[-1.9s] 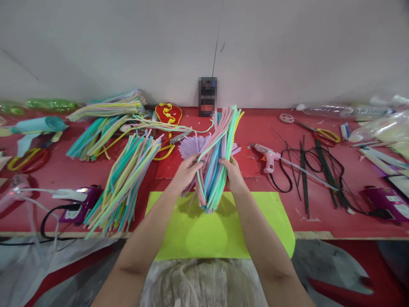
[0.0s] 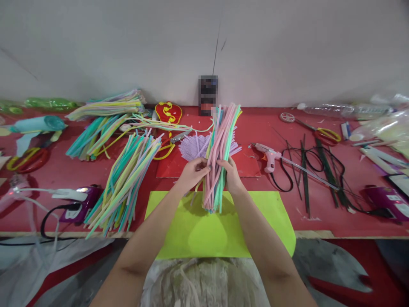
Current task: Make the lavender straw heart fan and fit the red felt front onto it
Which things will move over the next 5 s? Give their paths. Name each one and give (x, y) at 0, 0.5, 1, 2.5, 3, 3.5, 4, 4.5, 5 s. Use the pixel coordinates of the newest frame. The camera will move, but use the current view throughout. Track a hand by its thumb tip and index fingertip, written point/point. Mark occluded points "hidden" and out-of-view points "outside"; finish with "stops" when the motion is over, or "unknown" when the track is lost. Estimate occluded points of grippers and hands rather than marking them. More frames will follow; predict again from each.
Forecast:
left hand: (210, 168)/(210, 168) (211, 166)/(216, 167) (214, 172)/(212, 166) (209, 167)/(209, 165) (212, 171)/(211, 161) (206, 164)/(207, 158) (207, 166)/(205, 158) (210, 172)/(208, 161) (211, 169)/(204, 157)
right hand: (217, 161)/(217, 156) (223, 157)/(220, 156) (220, 163)/(219, 155) (217, 157)/(225, 143) (219, 155)/(224, 146) (221, 165)/(219, 149) (219, 166)/(216, 157) (214, 168)/(216, 156) (213, 167)/(214, 153)

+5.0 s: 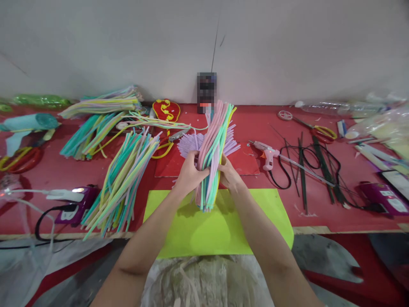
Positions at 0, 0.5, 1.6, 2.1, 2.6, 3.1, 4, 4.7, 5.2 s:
left hand: (210, 168)/(204, 156) (211, 167)/(217, 155) (202, 159)/(213, 158) (209, 163)/(210, 155) (205, 164)/(214, 164) (211, 167)/(216, 162) (208, 165)/(209, 147) (212, 169)/(212, 148) (204, 165)/(207, 147)
right hand: (213, 165)/(213, 152) (209, 163)/(210, 150) (209, 159)/(213, 147) (216, 158)/(216, 145) (215, 165)/(217, 146) (211, 162)/(220, 141) (214, 160)/(217, 145) (216, 157)/(223, 138) (217, 159)/(224, 137)

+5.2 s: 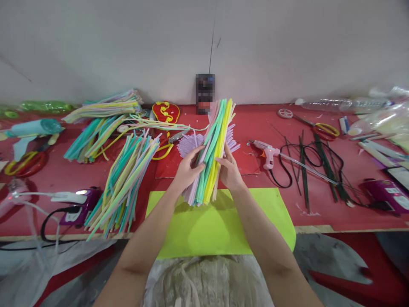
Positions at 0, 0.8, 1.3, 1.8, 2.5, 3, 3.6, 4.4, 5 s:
right hand: (216, 159)/(222, 137) (214, 163)/(221, 139) (212, 160)/(223, 137) (210, 163)/(220, 139) (210, 164)/(220, 139) (212, 164)/(221, 139) (217, 165)/(219, 140) (214, 165)/(217, 146) (212, 164)/(217, 147)

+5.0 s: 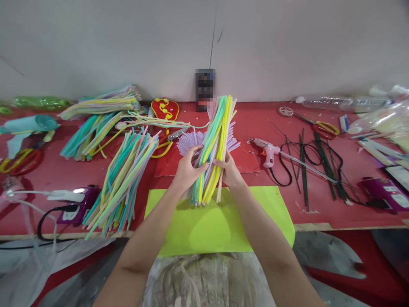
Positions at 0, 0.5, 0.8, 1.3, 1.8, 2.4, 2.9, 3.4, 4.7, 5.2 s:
right hand: (212, 162)/(217, 145) (215, 163)/(217, 144) (213, 164)/(217, 144) (211, 161)/(217, 144) (211, 160)/(216, 143) (217, 163)/(216, 142) (210, 162)/(216, 142) (214, 164)/(216, 144) (215, 165)/(215, 145) (220, 167)/(216, 147)

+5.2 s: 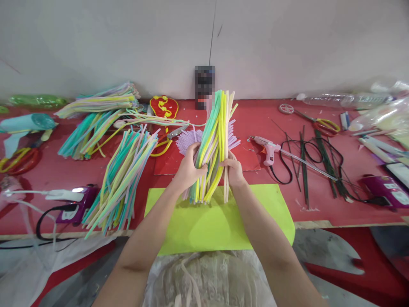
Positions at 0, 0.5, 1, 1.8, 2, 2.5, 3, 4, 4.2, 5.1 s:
bundle of pastel pipe cleaners: (213, 147) (215, 147) (211, 147) (210, 148) (211, 148) (212, 149) (230, 145) (214, 146) (212, 145) (212, 150)
left hand: (204, 165)/(202, 144) (206, 166)/(203, 144) (203, 163)/(199, 143) (209, 165)/(200, 144) (212, 163)/(203, 145) (209, 160)/(212, 146) (202, 157)/(210, 151) (208, 157)/(205, 141) (212, 163)/(207, 142) (202, 162)/(209, 145)
right hand: (220, 165)/(216, 145) (217, 165)/(217, 148) (209, 162)/(212, 144) (208, 162)/(211, 145) (207, 160)/(211, 145) (211, 156)/(213, 143) (231, 146)/(235, 141) (224, 146)/(218, 139) (217, 150)/(218, 134) (219, 152)/(220, 136)

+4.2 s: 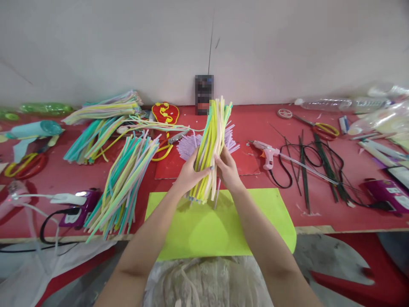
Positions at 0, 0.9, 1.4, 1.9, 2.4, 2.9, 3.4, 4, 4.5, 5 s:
bundle of pastel pipe cleaners: (211, 150) (211, 155) (212, 156) (213, 156) (209, 155) (209, 157) stops
left hand: (211, 167)/(206, 146) (201, 166)/(209, 150) (208, 165)/(208, 150) (205, 164)/(206, 151) (204, 169)/(203, 158) (199, 168)/(204, 157) (207, 167)/(210, 155) (201, 167)/(208, 158) (200, 164)/(204, 157) (209, 169)/(204, 155)
right hand: (216, 155)/(217, 139) (218, 157)/(219, 141) (220, 153)/(219, 142) (216, 157)/(217, 142) (209, 159)/(211, 143) (213, 159)/(213, 145) (208, 164)/(218, 140) (212, 162)/(221, 139) (216, 161)/(217, 145) (211, 164)/(215, 144)

